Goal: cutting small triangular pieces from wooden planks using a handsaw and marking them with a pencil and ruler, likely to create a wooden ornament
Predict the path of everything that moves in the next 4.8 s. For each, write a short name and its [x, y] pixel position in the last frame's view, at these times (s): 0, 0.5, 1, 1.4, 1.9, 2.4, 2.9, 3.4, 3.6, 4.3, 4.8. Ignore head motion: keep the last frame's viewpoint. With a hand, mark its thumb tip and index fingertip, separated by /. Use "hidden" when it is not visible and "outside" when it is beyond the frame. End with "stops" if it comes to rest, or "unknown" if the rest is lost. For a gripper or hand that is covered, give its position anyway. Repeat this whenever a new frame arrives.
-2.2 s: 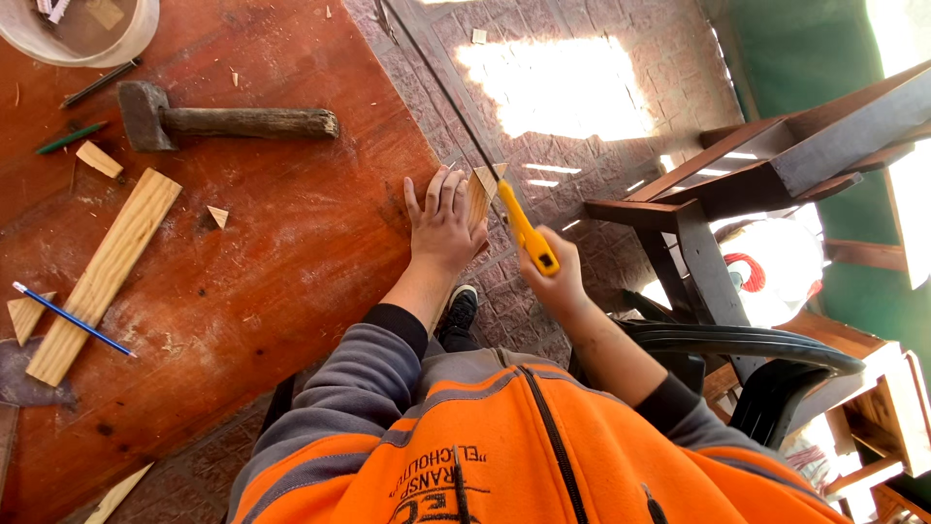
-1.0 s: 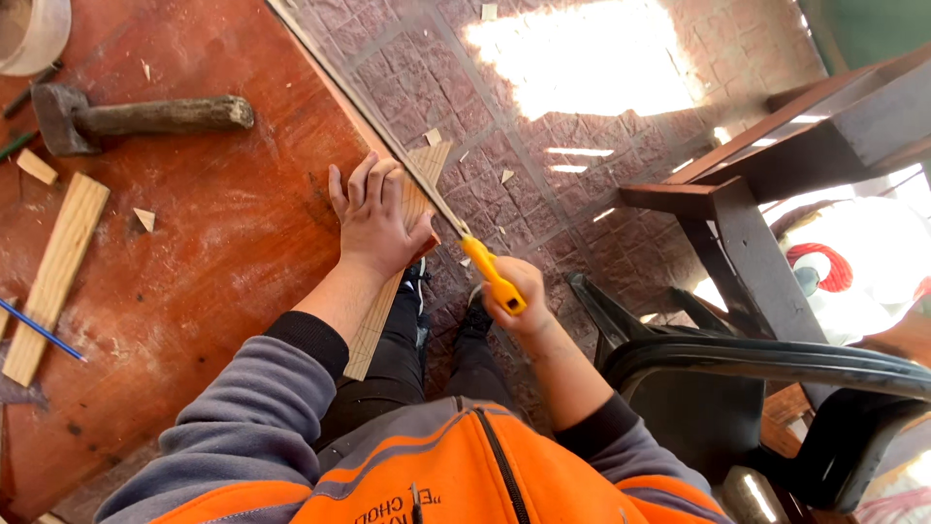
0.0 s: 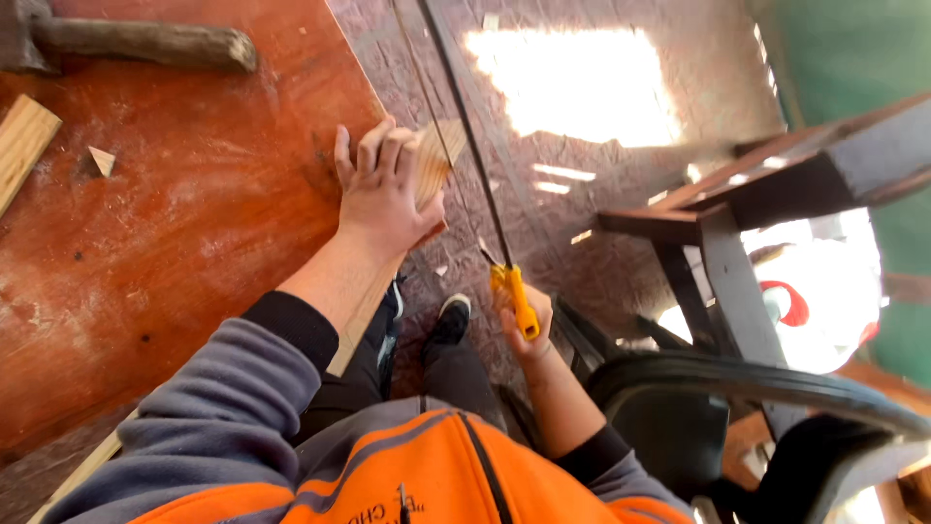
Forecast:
hacksaw with yellow handle: [477, 189] [471, 167] [478, 153] [474, 175] [488, 182] [574, 129] [483, 168] [478, 178] [473, 175] [483, 157] [486, 158]
wooden plank with pointed end: [393, 247] [395, 241] [391, 244] [396, 243] [395, 183] [331, 176] [336, 156] stops
left hand: [439, 203]/[416, 146] [440, 193]/[415, 141] [442, 196]/[417, 142] [443, 191]/[420, 137] [439, 181]/[423, 145] [423, 173]/[415, 146] [433, 191]/[423, 164] [438, 215]/[427, 164] stops
right hand: [500, 313]/[502, 321] [508, 303]/[506, 306] [494, 287]/[496, 289] [512, 319]/[513, 325] [552, 342]/[557, 352] [585, 326]/[583, 345] [532, 329]/[537, 343] [503, 334]/[513, 346] [496, 316]/[504, 328] [499, 294]/[502, 307] [497, 296]/[503, 309]

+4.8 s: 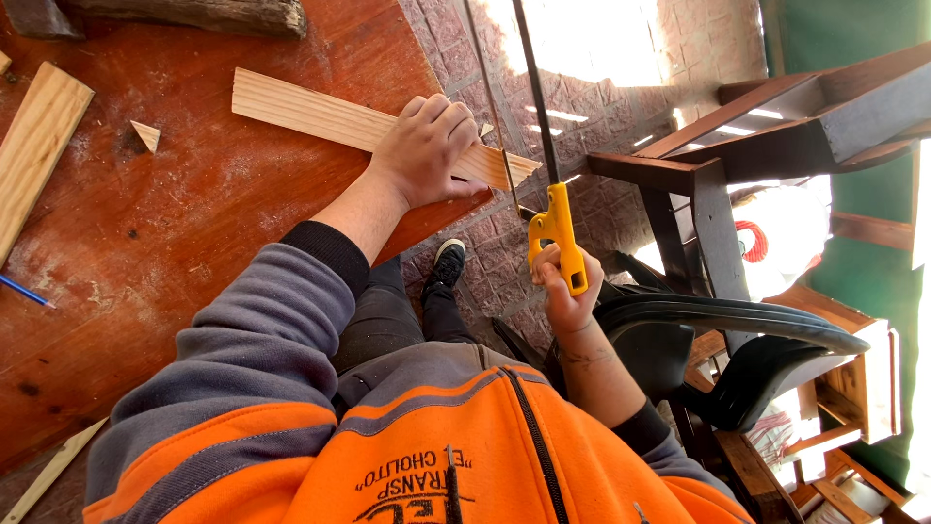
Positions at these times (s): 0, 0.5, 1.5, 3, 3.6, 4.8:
hacksaw with yellow handle: [532, 143] [523, 148] [531, 158] [521, 153] [522, 159] [526, 166]
right hand: [541, 268]/[544, 278] [551, 275]/[548, 278] [563, 284]/[565, 291] [534, 289]/[535, 299] [528, 287]/[529, 297] [528, 291]/[529, 309]

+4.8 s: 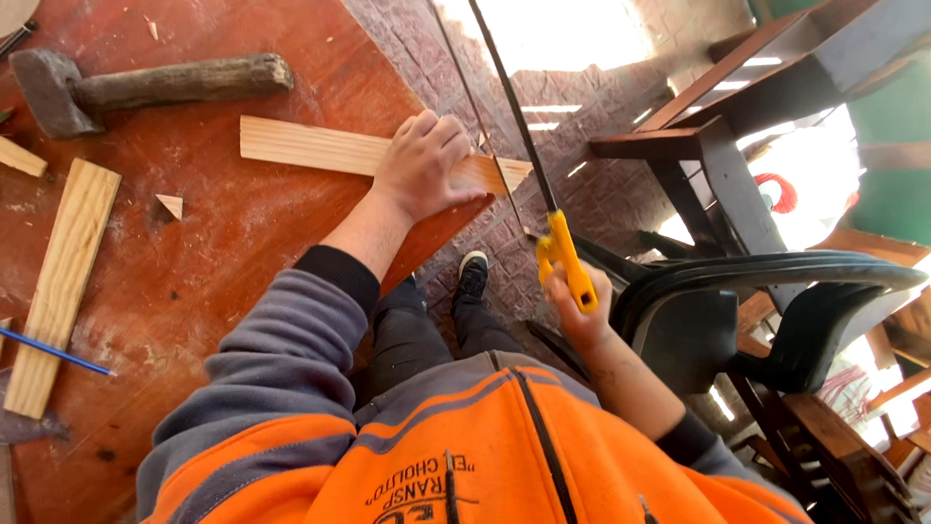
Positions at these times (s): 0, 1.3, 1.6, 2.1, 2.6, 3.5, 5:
hacksaw with yellow handle: [524, 160] [518, 140] [514, 128] [523, 142] [517, 165] [500, 135] [482, 145]
wooden plank with pointed end: [383, 157] [386, 159] [384, 157] [384, 156] [384, 156] [376, 167] [351, 175]
left hand: [486, 197]/[465, 155] [485, 200]/[463, 156] [486, 198]/[461, 155] [486, 193]/[462, 153] [486, 192]/[462, 154] [473, 202]/[453, 165] [439, 168]/[424, 159]
right hand: [550, 281]/[555, 298] [549, 266]/[555, 284] [544, 243]/[549, 267] [565, 289]/[575, 308] [559, 303]/[564, 323] [544, 275]/[549, 294] [521, 287]/[525, 299]

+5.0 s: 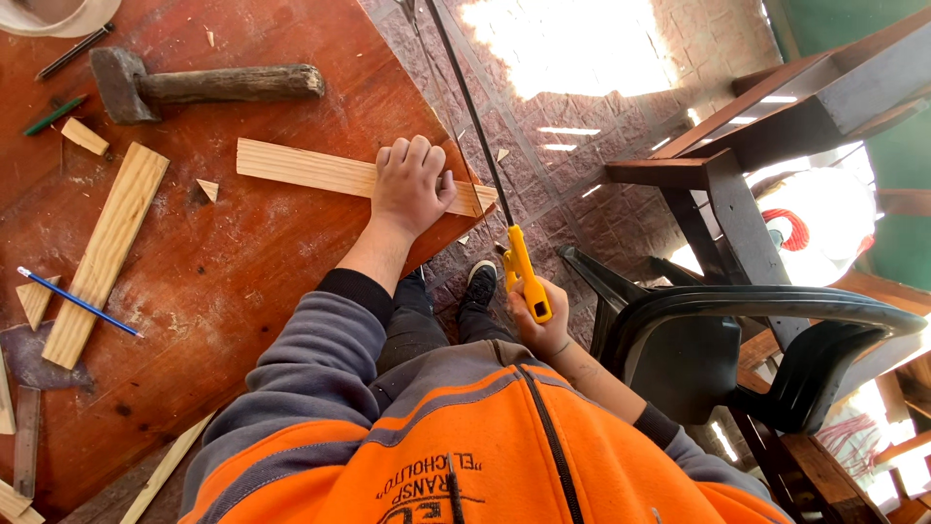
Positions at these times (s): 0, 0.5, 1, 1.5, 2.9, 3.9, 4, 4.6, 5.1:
hacksaw with yellow handle: [486, 163] [491, 180] [511, 176] [506, 170] [466, 94] [502, 183] [525, 212] [505, 182] [493, 157]
wooden plank with pointed end: [367, 179] [370, 180] [391, 167] [394, 164] [388, 168] [392, 171] stops
left hand: [447, 180]/[433, 171] [454, 181]/[443, 171] [476, 174]/[466, 162] [476, 167]/[464, 162] [472, 168]/[466, 164] [464, 166]/[458, 161] stops
right hand: [510, 296]/[513, 307] [517, 308]/[526, 320] [538, 303]/[542, 312] [572, 262]/[579, 227] [513, 186]/[523, 160] [550, 299]/[565, 260] [578, 331]/[594, 287] [562, 277]/[563, 238] [543, 229]/[544, 194]

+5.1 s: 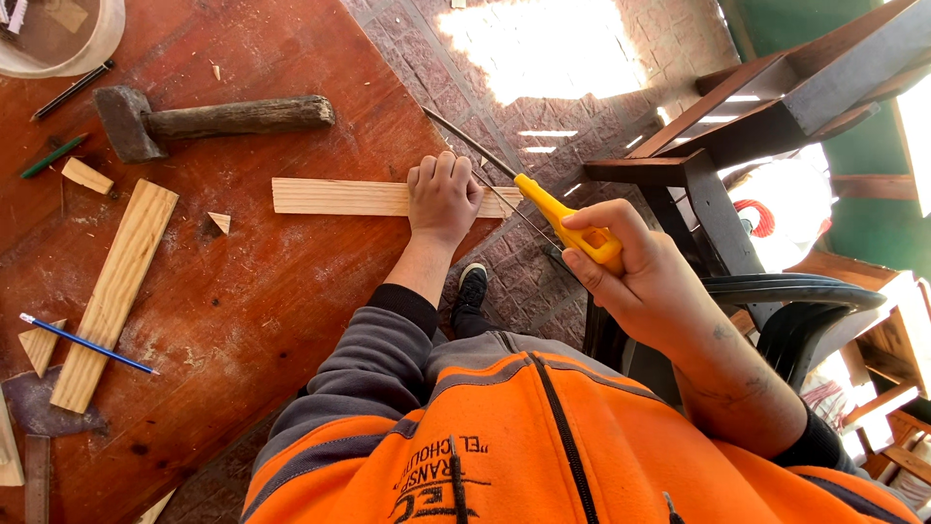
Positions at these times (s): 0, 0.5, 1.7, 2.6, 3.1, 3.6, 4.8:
hacksaw with yellow handle: [521, 192] [487, 162] [505, 175] [506, 212] [507, 219] [497, 213] [499, 213]
left hand: [466, 184]/[461, 181] [468, 187]/[464, 184] [466, 201]/[463, 199] stops
right hand: [572, 257]/[570, 224] [533, 235]/[533, 209] [522, 284]/[519, 291] [498, 325]/[501, 334] [503, 347]/[503, 359] [507, 332]/[508, 344] [507, 340]/[510, 350]

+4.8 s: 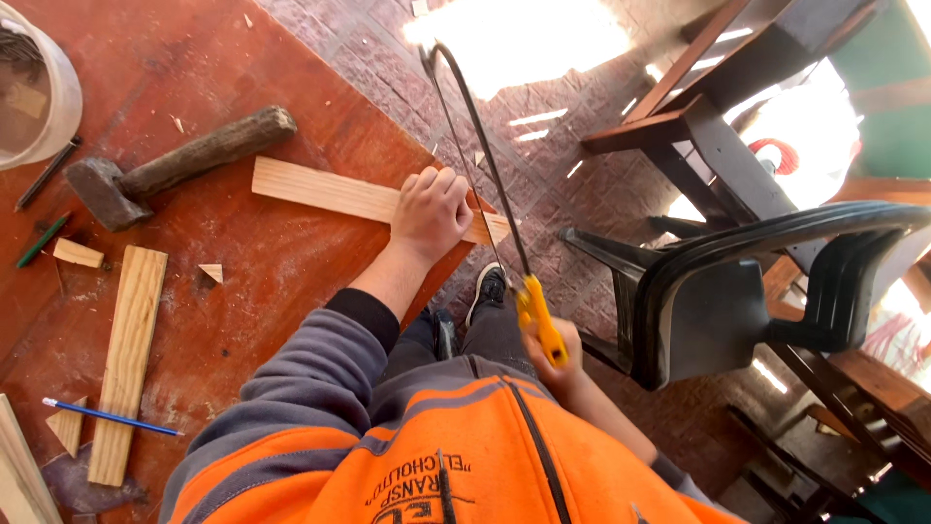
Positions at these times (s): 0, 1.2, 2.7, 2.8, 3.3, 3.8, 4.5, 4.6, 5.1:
hacksaw with yellow handle: [492, 207] [489, 192] [485, 190] [497, 198] [501, 191] [585, 156] [482, 187] [479, 185] [470, 192]
wooden plank with pointed end: [381, 204] [380, 204] [381, 206] [384, 204] [380, 202] [356, 223] [417, 259] [419, 257] [424, 254]
left hand: [460, 204]/[455, 200] [460, 205]/[456, 200] [456, 210]/[452, 205] [459, 209]/[455, 204] [462, 227]/[448, 206] [433, 195]/[434, 191] [446, 231]/[424, 196] [450, 227]/[433, 191] [447, 232]/[447, 190]
right hand: [527, 338]/[532, 347] [523, 322]/[530, 329] [508, 312]/[510, 324] [521, 342]/[527, 356] [546, 329]/[549, 343] [589, 319]/[587, 330] [526, 321]/[531, 333] [519, 317]/[524, 329] [516, 317]/[525, 326]

